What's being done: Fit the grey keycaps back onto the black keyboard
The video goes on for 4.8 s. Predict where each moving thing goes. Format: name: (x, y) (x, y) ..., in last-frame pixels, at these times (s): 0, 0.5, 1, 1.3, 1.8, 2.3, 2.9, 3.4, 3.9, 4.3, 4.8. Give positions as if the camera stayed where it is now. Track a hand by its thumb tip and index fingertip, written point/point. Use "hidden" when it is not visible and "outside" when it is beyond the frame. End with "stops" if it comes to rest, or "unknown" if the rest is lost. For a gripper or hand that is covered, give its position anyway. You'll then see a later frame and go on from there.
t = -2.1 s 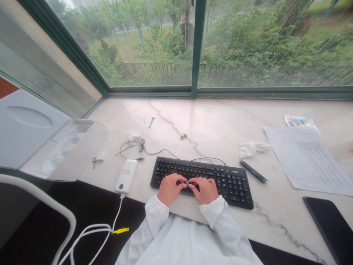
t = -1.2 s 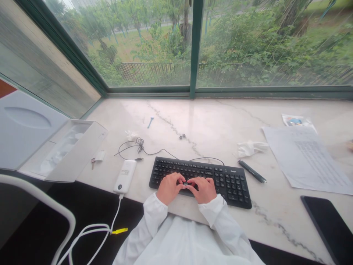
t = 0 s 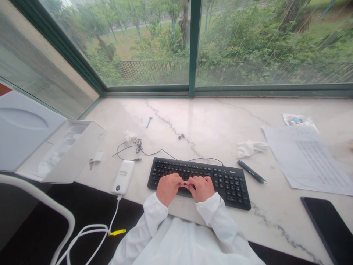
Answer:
grey keycap: (179, 138) (179, 138) (179, 138) (179, 138) (179, 138) (179, 138) (179, 138) (179, 138) (187, 156) (186, 182) (188, 184)
left hand: (182, 183)/(184, 187) (183, 183)/(185, 185) (183, 183)/(186, 184) (182, 183)/(185, 185) (183, 182)/(184, 189) (182, 183)/(183, 188) (171, 176)/(172, 175) (181, 142)/(179, 136) (188, 160)/(186, 156) (186, 185)/(186, 180) (188, 187)/(189, 183)
right hand: (188, 183)/(189, 186) (187, 182)/(188, 184) (188, 182)/(188, 184) (188, 182)/(188, 185) (190, 182)/(190, 188) (189, 182)/(190, 188) (205, 183)/(202, 183) (211, 192)/(203, 183) (208, 188)/(201, 185) (193, 187)/(192, 184) (192, 185)/(191, 183)

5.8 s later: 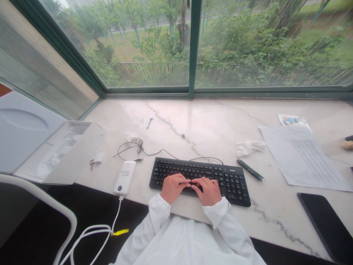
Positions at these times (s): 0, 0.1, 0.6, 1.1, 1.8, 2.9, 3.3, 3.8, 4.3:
right hand: (194, 184)/(193, 182) (194, 184)/(193, 182) (194, 184)/(193, 183) (194, 184)/(193, 183) (194, 184)/(193, 183) (193, 184)/(194, 185) (194, 184)/(193, 183) (202, 184)/(200, 184) (202, 186)/(199, 186)

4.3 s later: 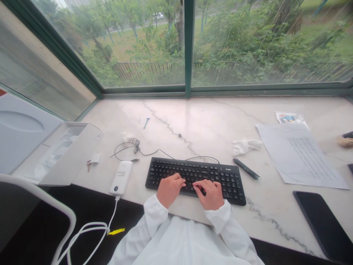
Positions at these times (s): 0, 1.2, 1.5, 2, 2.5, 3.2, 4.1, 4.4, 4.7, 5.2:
grey keycap: (180, 135) (180, 135) (180, 135) (180, 135) (180, 135) (180, 135) (180, 135) (180, 135) (180, 135) (187, 151)
left hand: (185, 184)/(186, 182) (184, 182)/(185, 186) (184, 182)/(184, 187) (185, 182)/(182, 180) (184, 182)/(180, 177) (184, 182)/(181, 178) (176, 175)/(173, 174) (175, 151)/(173, 149) (181, 137)/(179, 133) (188, 153)/(188, 149)
right hand: (197, 185)/(195, 185) (190, 182)/(191, 184) (190, 182)/(191, 184) (189, 181)/(190, 184) (189, 182)/(190, 184) (189, 182)/(190, 184) (198, 180)/(200, 184) (205, 179)/(206, 184) (204, 185)/(205, 188) (206, 186)/(207, 189)

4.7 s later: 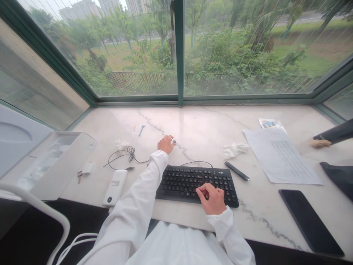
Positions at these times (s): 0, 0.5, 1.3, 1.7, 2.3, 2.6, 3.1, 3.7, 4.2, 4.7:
grey keycap: (174, 142) (182, 156) (187, 189) stops
left hand: (175, 144)/(174, 139) (183, 158)/(182, 154) (187, 192)/(187, 187) stops

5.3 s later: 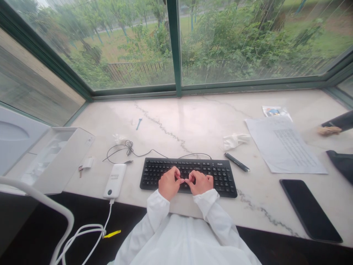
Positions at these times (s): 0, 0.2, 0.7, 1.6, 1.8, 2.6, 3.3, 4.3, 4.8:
crumpled white wipe: (236, 141) (236, 141) (236, 141) (236, 141) (236, 141) (185, 151) (163, 164) (215, 168) (151, 171)
left hand: (182, 180)/(179, 176) (182, 181)/(179, 176) (181, 181)/(180, 177) (139, 177)/(141, 173) (139, 178)/(139, 173) (136, 180)/(136, 179) stops
right hand: (189, 179)/(191, 180) (188, 179)/(191, 181) (188, 180)/(190, 182) (244, 167)/(249, 167) (245, 150)/(249, 147) (192, 151)/(190, 151) (170, 168)/(165, 163) (221, 173)/(222, 167) (157, 174)/(156, 171)

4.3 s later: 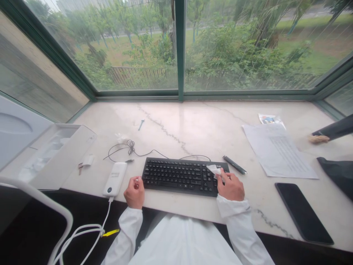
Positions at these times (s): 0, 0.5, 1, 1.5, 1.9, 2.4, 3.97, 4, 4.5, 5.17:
crumpled white wipe: (215, 170) (153, 170) (150, 181) (229, 184) (207, 184) (152, 180) (225, 153) (224, 154) (247, 181) (244, 168)
black keyboard USB cable: (129, 146) (129, 146) (129, 146) (129, 146) (129, 146) (129, 146) (129, 146) (129, 146) (129, 146) (129, 138)
left hand: (140, 179)/(139, 178) (139, 179)/(138, 179) (138, 179)/(137, 179) (139, 180)/(138, 179) (139, 180)/(139, 179) (140, 180)/(141, 179) (136, 172)/(136, 167) (134, 170)/(134, 164) (127, 159)/(129, 143) (128, 149)/(133, 143)
right hand: (219, 175)/(221, 169) (158, 173)/(157, 171) (155, 183)/(153, 179) (235, 187)/(234, 182) (209, 191)/(206, 184) (154, 183)/(151, 181) (227, 150)/(228, 150) (228, 151)/(229, 152) (252, 178)/(252, 178) (237, 167)/(240, 165)

